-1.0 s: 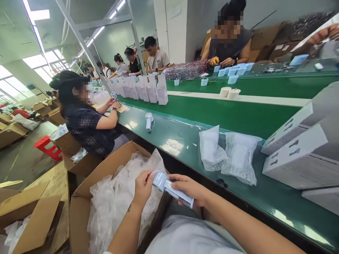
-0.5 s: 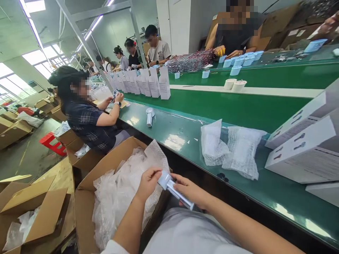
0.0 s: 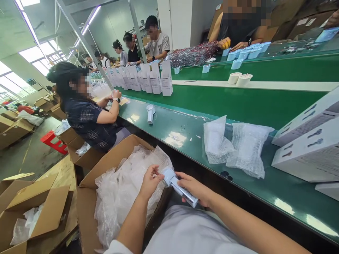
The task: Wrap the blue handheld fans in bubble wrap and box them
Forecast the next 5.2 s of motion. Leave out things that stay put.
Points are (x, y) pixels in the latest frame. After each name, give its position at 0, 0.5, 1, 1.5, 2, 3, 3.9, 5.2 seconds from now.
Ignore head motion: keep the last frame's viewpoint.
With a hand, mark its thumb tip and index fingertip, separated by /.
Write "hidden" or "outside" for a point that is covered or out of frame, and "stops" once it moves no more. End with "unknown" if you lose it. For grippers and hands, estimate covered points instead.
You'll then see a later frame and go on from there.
light blue handheld fan: (179, 187) (181, 188) (180, 186) (162, 162) (177, 148) (196, 129) stops
bubble wrap pouch: (162, 162) (163, 167) (165, 173) (162, 164) (177, 149) (196, 129) stops
light blue handheld fan: (150, 114) (150, 114) (150, 114) (150, 114) (150, 114) (149, 120) (162, 184) (179, 182)
left hand: (163, 175)/(161, 169) (166, 177)/(165, 178) (170, 178)/(171, 182) (150, 154)/(150, 157) (149, 165)/(145, 166) (138, 162)/(137, 158) (148, 174)/(149, 176) (157, 182)/(156, 182)
right hand: (176, 183)/(170, 174) (177, 184)/(175, 178) (175, 178)/(174, 178) (179, 154)/(178, 159) unknown

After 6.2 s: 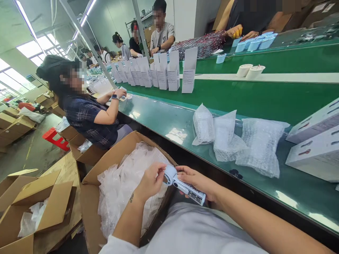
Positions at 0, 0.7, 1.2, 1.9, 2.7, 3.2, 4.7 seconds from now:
light blue handheld fan: (183, 185) (184, 188) (186, 191) (184, 188) (180, 190) (179, 180) hidden
bubble wrap pouch: (158, 168) (161, 168) (165, 164) (162, 169) (167, 172) (175, 163) hidden
white product box: (189, 71) (189, 71) (189, 71) (189, 71) (189, 71) (189, 71) (210, 74)
left hand: (164, 175)/(168, 169) (165, 176)/(167, 179) (166, 175)/(170, 179) (167, 182)/(169, 183) (170, 178)/(172, 183) (167, 167)/(170, 169) unknown
right hand: (176, 177)/(174, 170) (178, 178)/(178, 173) (178, 181)/(175, 174) (181, 179)/(181, 174) (176, 182)/(179, 179) (184, 166)/(184, 169) (213, 71)/(219, 57)

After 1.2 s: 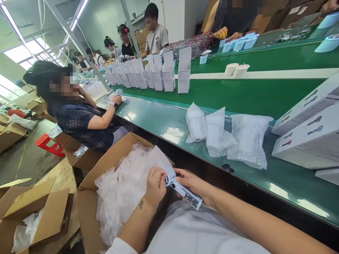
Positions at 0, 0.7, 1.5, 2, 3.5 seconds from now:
light blue handheld fan: (182, 189) (180, 186) (176, 188) (173, 179) hidden
bubble wrap pouch: (160, 164) (158, 168) (163, 172) (169, 162) hidden
white product box: (184, 71) (184, 71) (184, 71) (184, 71) (199, 74)
left hand: (162, 174)/(166, 178) (163, 182)/(166, 182) (166, 177)/(168, 182) (162, 167)/(165, 169) unknown
right hand: (173, 179)/(171, 173) (177, 178)/(177, 172) (172, 181)/(175, 177) (178, 164)/(178, 167) (202, 71)/(206, 58)

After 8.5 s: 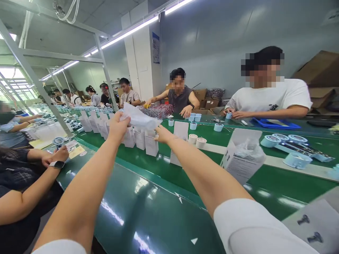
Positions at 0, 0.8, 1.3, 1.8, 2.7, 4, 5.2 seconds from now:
bubble-wrapped blue fan: (140, 119) (152, 127) (153, 134) hidden hidden hidden hidden
bubble-wrapped blue fan: outside outside outside outside outside outside (132, 119)
white product box: (151, 141) (157, 141) (156, 142) (159, 140) (172, 143) stops
white product box: hidden hidden hidden hidden hidden (136, 143) (146, 142)
left hand: (133, 120)/(129, 119) (153, 132)/(154, 127) (144, 139)/(146, 133) (140, 141)/(138, 143) unknown
right hand: (155, 140)/(153, 131) (155, 139)/(157, 133) (156, 140)/(156, 132) (162, 145)/(161, 128) unknown

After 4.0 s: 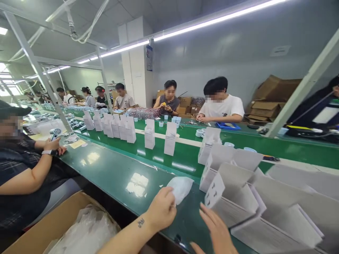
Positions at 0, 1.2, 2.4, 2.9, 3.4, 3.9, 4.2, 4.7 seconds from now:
bubble-wrapped blue fan: (179, 189) (128, 118) (143, 133) hidden hidden hidden hidden hidden
bubble wrap pouch: hidden hidden hidden hidden hidden outside outside (64, 243)
white product box: (131, 131) (137, 135) (139, 134) (140, 132) (142, 135) stops
left hand: (172, 206)/(176, 205) (120, 115)/(119, 116) (140, 128)/(141, 128) unknown
right hand: (198, 234)/(197, 212) (140, 136)/(140, 132) (138, 138)/(143, 128) (140, 137)/(144, 130) (127, 148)/(129, 147) (75, 250)/(84, 237) (70, 245)/(78, 233) (66, 242)/(67, 228)

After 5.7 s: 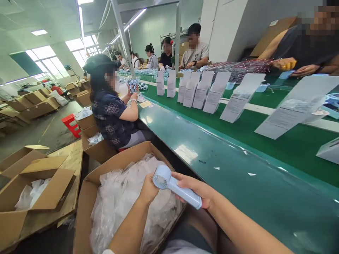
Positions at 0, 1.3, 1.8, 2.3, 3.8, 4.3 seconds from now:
light blue handheld fan: (176, 186) (177, 207) (170, 169) (201, 92) (242, 100) (241, 114)
bubble wrap pouch: (152, 169) (172, 215) (169, 168) (204, 90) (245, 95) (247, 112)
white product box: (217, 92) (217, 92) (217, 92) (217, 92) (232, 132) (225, 136)
left hand: (169, 181)/(166, 182) (169, 204)/(171, 205) (174, 178)/(154, 151) (199, 87)/(191, 87) (240, 91)/(242, 82) (254, 98)/(257, 93)
right hand: (178, 183)/(167, 175) (174, 203)/(174, 203) (172, 151)/(173, 159) (223, 108)/(223, 100) (261, 117)/(262, 101) (255, 126)/(246, 114)

